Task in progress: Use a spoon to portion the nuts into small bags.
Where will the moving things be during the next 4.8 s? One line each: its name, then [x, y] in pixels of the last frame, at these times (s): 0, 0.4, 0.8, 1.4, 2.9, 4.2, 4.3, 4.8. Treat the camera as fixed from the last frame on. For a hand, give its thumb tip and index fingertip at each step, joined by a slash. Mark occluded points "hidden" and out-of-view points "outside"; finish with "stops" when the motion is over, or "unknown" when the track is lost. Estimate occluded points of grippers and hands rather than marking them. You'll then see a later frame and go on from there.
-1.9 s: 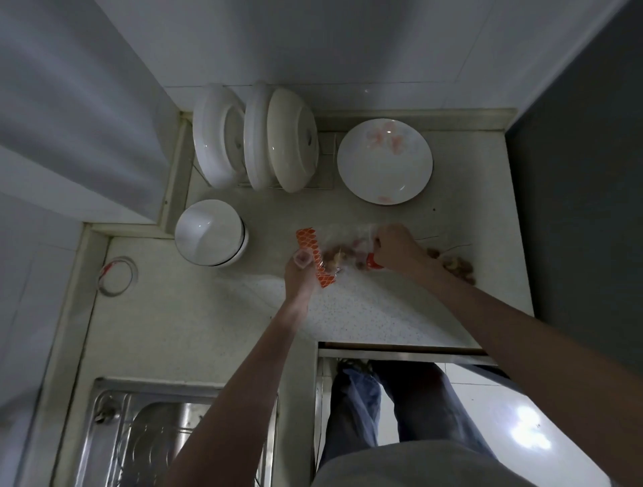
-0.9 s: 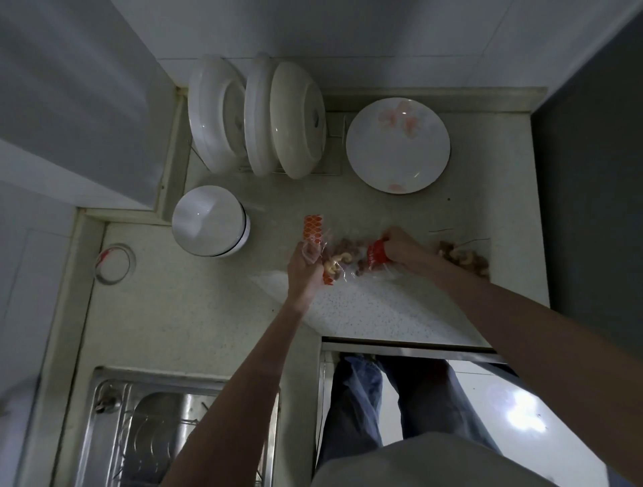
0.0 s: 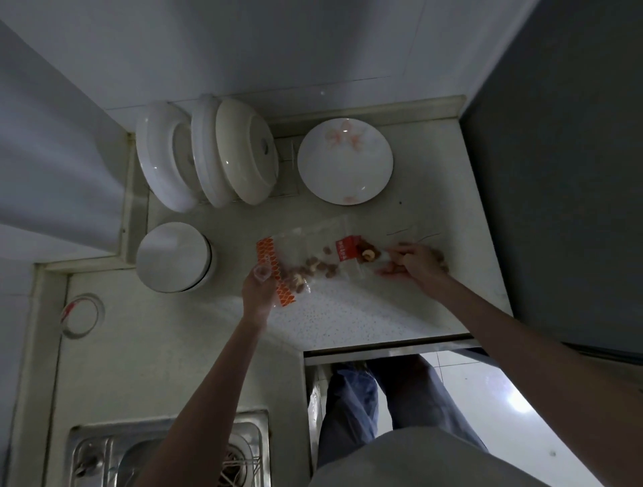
large clear nut bag with orange edge and red label: [311, 259] [311, 260] [280, 287] [280, 287] [311, 264] [294, 269] [295, 268] [311, 274]
white soup spoon with red pattern: [376, 254] [404, 246] [390, 257] [392, 285] [355, 249] [311, 268] [312, 264] [365, 262]
small clear zip bag: [263, 272] [269, 277] [335, 262] [367, 265] [276, 288] [265, 288] stops
left hand: [278, 278]/[281, 274] [281, 276]/[279, 278] [350, 260]/[337, 253] [382, 272]/[367, 252] [277, 283]/[277, 283] stops
right hand: [388, 257]/[388, 252] [418, 253]/[414, 257] [416, 247]/[404, 253] [415, 256]/[449, 287] [365, 250]/[358, 252] [334, 262]/[327, 269] [342, 266]/[336, 266] [373, 263]/[367, 262]

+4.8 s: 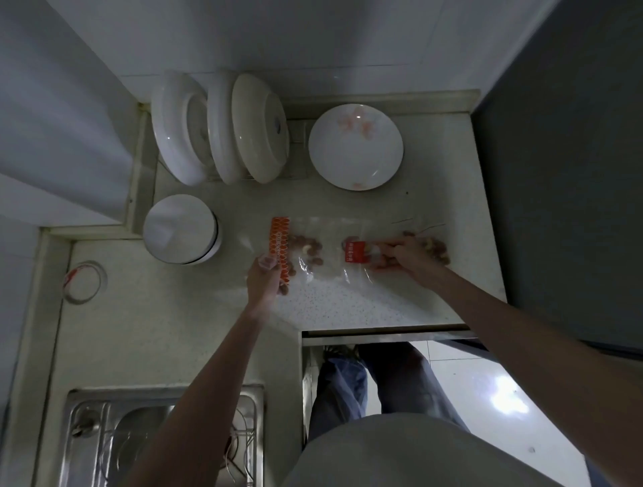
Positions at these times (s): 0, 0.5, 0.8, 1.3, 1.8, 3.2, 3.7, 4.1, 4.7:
white soup spoon with red pattern: [369, 248] [406, 247] [391, 244] [412, 227] [427, 146] [429, 287] [454, 269] [455, 261] [469, 277]
small clear zip bag: [268, 265] [264, 266] [331, 252] [375, 216] [344, 200] [386, 297] [407, 279] [417, 266] [412, 254]
left hand: [280, 262]/[283, 259] [270, 269]/[275, 270] [334, 246]/[335, 251] [380, 238]/[381, 223] [373, 200]/[364, 207] [403, 298]/[406, 290] [413, 279]/[413, 275] [411, 265]/[412, 259] [357, 276]/[364, 263]
right hand: [377, 249]/[370, 248] [419, 251]/[416, 249] [412, 234]/[411, 248] [447, 210]/[473, 233] [497, 134]/[481, 157] [404, 312]/[408, 312] [432, 286]/[438, 290] [445, 274]/[442, 274] [476, 288]/[474, 297]

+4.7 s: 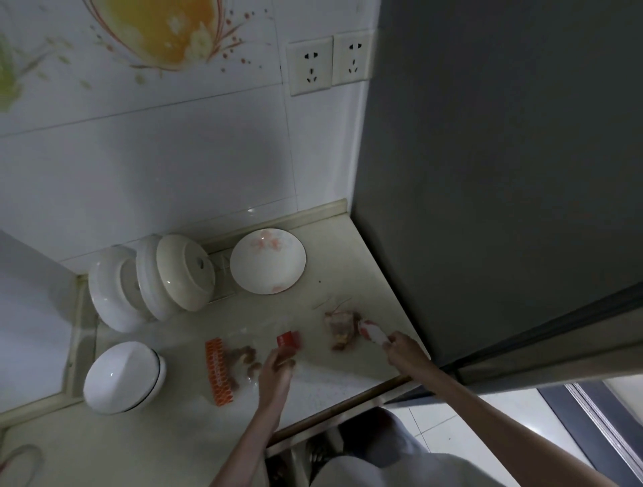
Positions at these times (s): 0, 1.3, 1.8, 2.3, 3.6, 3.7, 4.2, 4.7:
white soup spoon with red pattern: [375, 333] outside outside outside hidden hidden hidden hidden
left hand: [292, 364]/[294, 350] outside outside outside unknown
right hand: [381, 340]/[384, 348] [391, 479]/[404, 481] outside outside unknown

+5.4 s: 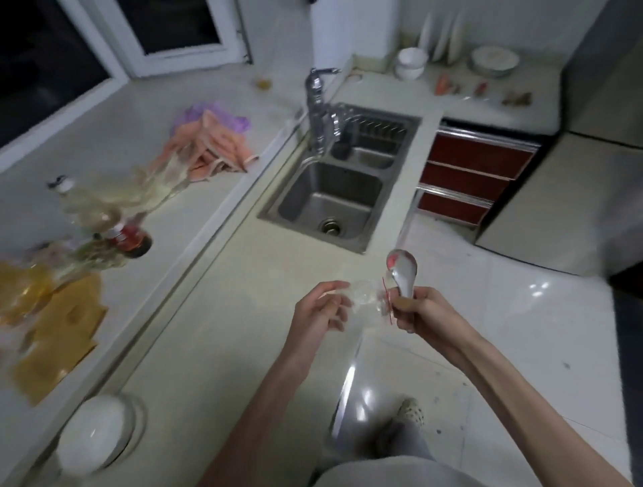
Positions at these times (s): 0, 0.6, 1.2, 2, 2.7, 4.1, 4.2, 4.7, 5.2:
large clear nut bag with orange edge and red label: [461, 88] [461, 88] [461, 88] [461, 88] [461, 88] [463, 77] [461, 79] [464, 76] [458, 85]
white soup spoon with red pattern: [404, 274] [558, 194] [541, 140] [527, 77] [513, 64] [483, 73] [480, 76] [469, 76] [461, 86]
small clear zip bag: [366, 301] [568, 195] [533, 129] [528, 66] [493, 55] [453, 54] [453, 54] [454, 53] [448, 65]
left hand: [335, 301]/[350, 291] [560, 197]/[550, 193] [520, 155]/[524, 145] [535, 90]/[527, 84] [493, 74]/[488, 70] [453, 63]/[449, 73] [454, 63]/[450, 73] [456, 62]/[453, 71] [449, 76]/[445, 79]
right hand: [385, 301]/[387, 310] [544, 206]/[557, 220] [545, 155]/[560, 155] [521, 92]/[529, 85] [522, 69]/[518, 74] [489, 71]/[485, 76] [486, 74]/[482, 81] [484, 79]/[484, 75] [476, 87]/[474, 89]

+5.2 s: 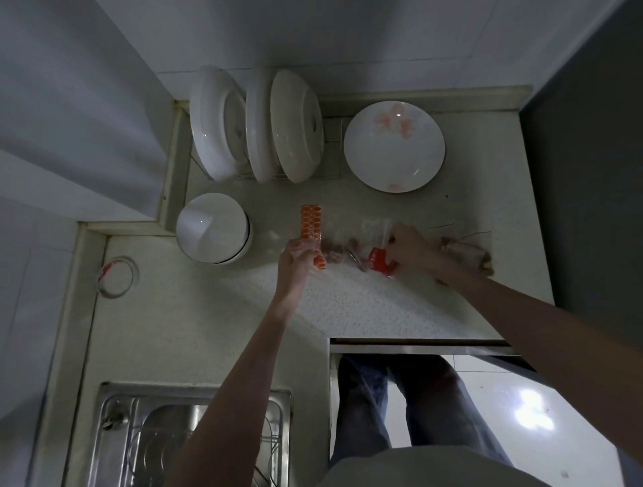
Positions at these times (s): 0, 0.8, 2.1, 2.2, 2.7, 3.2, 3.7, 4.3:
large clear nut bag with orange edge and red label: [348, 244] [334, 247] [344, 237] [345, 238] [354, 235] [323, 295] stops
white soup spoon with red pattern: [354, 252] [341, 252] [390, 242] [398, 243] [418, 242] [438, 228] [472, 187] [482, 164]
small clear zip bag: [309, 252] [304, 256] [288, 261] [288, 261] [287, 262] [336, 251] [401, 212] [437, 181]
left hand: [320, 251]/[316, 244] [317, 264]/[314, 253] [307, 267]/[304, 256] [305, 270]/[302, 256] [302, 269]/[302, 257] [339, 256]/[347, 244] [418, 219]/[410, 201] [461, 191]/[439, 171]
right hand: [386, 258]/[384, 254] [364, 251]/[358, 257] [398, 247]/[392, 242] [406, 244]/[400, 242] [428, 245]/[427, 244] [452, 230]/[445, 231] [505, 181]/[491, 185] [530, 135]/[505, 169]

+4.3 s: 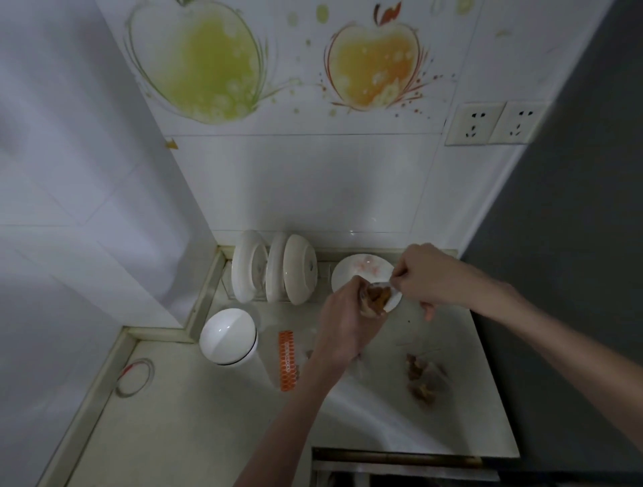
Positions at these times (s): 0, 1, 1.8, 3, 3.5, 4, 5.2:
large clear nut bag with orange edge and red label: [302, 358] [302, 358] [323, 338] [343, 347] [343, 346] [345, 347] [353, 347]
white soup spoon with red pattern: [385, 292] [395, 336] [355, 350] hidden [358, 364] [361, 367] [368, 358]
small clear zip bag: [372, 301] [295, 360] [294, 360] [318, 373] [322, 376] [331, 382] [317, 377]
left hand: [384, 307]/[372, 296] [310, 357]/[301, 356] [301, 353]/[303, 357] [329, 366]/[325, 364] [333, 374]/[330, 368] [339, 386]/[338, 380] [325, 376]/[323, 376]
right hand: [402, 280]/[396, 295] [412, 332]/[421, 343] [367, 348]/[367, 357] unknown

